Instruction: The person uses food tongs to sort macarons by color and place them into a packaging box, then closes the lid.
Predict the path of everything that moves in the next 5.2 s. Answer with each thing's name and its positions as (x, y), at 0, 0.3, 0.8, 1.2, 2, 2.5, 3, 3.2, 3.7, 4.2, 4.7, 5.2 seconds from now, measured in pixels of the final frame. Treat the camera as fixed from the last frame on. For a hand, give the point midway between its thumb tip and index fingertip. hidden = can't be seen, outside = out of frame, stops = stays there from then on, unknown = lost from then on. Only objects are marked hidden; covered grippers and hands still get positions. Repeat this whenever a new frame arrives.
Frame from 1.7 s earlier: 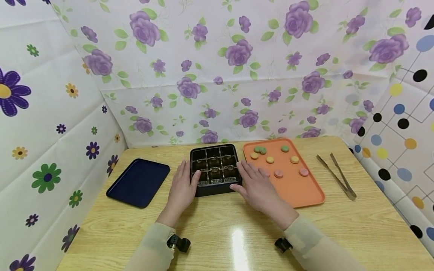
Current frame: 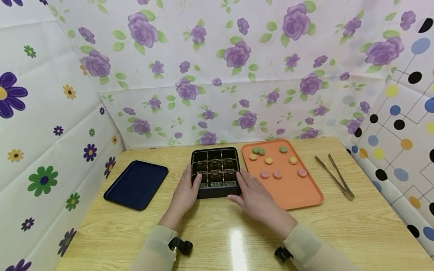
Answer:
metal food tongs: (337, 179) (337, 179) (337, 179) (337, 179) (337, 179) (337, 179) (337, 179) (337, 179) (337, 179) (337, 179) (337, 179) (324, 177)

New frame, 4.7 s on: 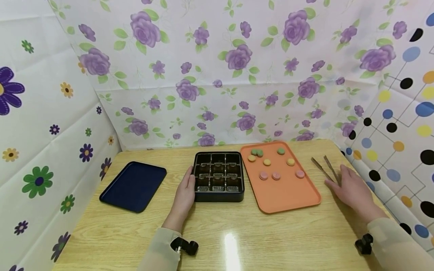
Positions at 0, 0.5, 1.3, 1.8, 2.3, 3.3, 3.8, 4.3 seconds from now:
metal food tongs: (330, 175) (332, 176) (334, 171) (331, 166) (323, 166) (304, 175) stops
right hand: (328, 171) (330, 179) (337, 178) (332, 174) (321, 173) (304, 180) (302, 183) (300, 182)

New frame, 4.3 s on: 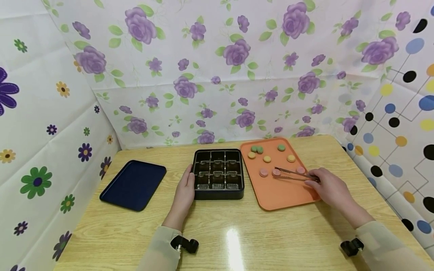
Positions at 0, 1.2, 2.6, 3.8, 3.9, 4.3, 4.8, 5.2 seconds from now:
metal food tongs: (297, 175) (297, 171) (257, 175) (259, 173) (263, 170) (276, 168) (283, 170) (284, 171)
pink macaron: (277, 172) (275, 169) (235, 176) (233, 187) (233, 187) hidden hidden hidden
right hand: (301, 179) (300, 175) (263, 176) (264, 175) (268, 174) (280, 171) (286, 173) (289, 173)

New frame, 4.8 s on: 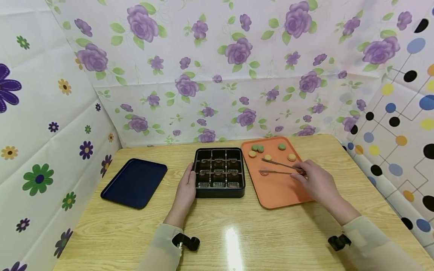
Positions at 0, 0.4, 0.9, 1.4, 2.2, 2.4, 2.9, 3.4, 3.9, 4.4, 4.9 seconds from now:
metal food tongs: (283, 169) (285, 170) (285, 172) (285, 174) (285, 174) (285, 173) (280, 169) (273, 165) (263, 164) (257, 165) (255, 166)
pink macaron: (264, 172) (264, 172) (264, 172) (264, 172) (265, 172) (265, 171) (261, 167) (253, 163) (243, 163) (236, 164) (234, 165)
right hand: (287, 172) (289, 172) (290, 175) (289, 177) (288, 176) (289, 176) (284, 172) (277, 168) (267, 167) (260, 168) (258, 168)

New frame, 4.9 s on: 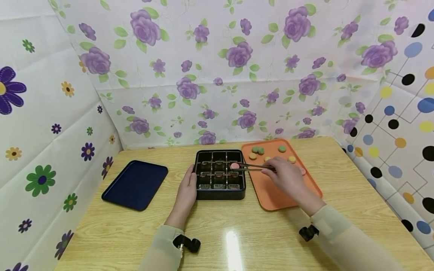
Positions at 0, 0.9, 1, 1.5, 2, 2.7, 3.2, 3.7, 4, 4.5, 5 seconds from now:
metal food tongs: (256, 168) (255, 168) (255, 167) (258, 166) (270, 164) (292, 165) (306, 167) (313, 169) (317, 171) (321, 174) (321, 176)
pink macaron: (235, 166) (234, 166) (235, 176) stops
right hand: (258, 170) (258, 169) (258, 169) (262, 168) (275, 168) (296, 169) (309, 170) (316, 173) (320, 175) (323, 177) (324, 179)

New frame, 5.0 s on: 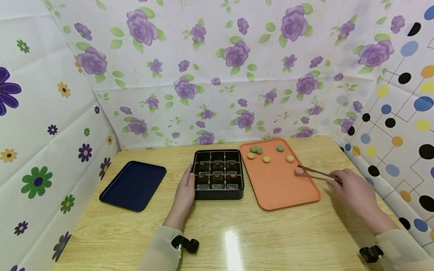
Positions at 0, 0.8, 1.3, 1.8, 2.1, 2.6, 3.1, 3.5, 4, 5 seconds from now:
metal food tongs: (319, 175) (318, 176) (311, 172) (294, 164) (283, 160) (265, 155) (254, 154) (252, 155) (252, 154) (267, 154)
pink macaron: (299, 171) (297, 172) (290, 169) (274, 161) (263, 158) (246, 154) (235, 153) (232, 154) (232, 162) (232, 162)
right hand: (322, 178) (321, 180) (314, 175) (298, 167) (287, 163) (269, 160) (258, 157) (254, 157) (256, 157) (271, 157)

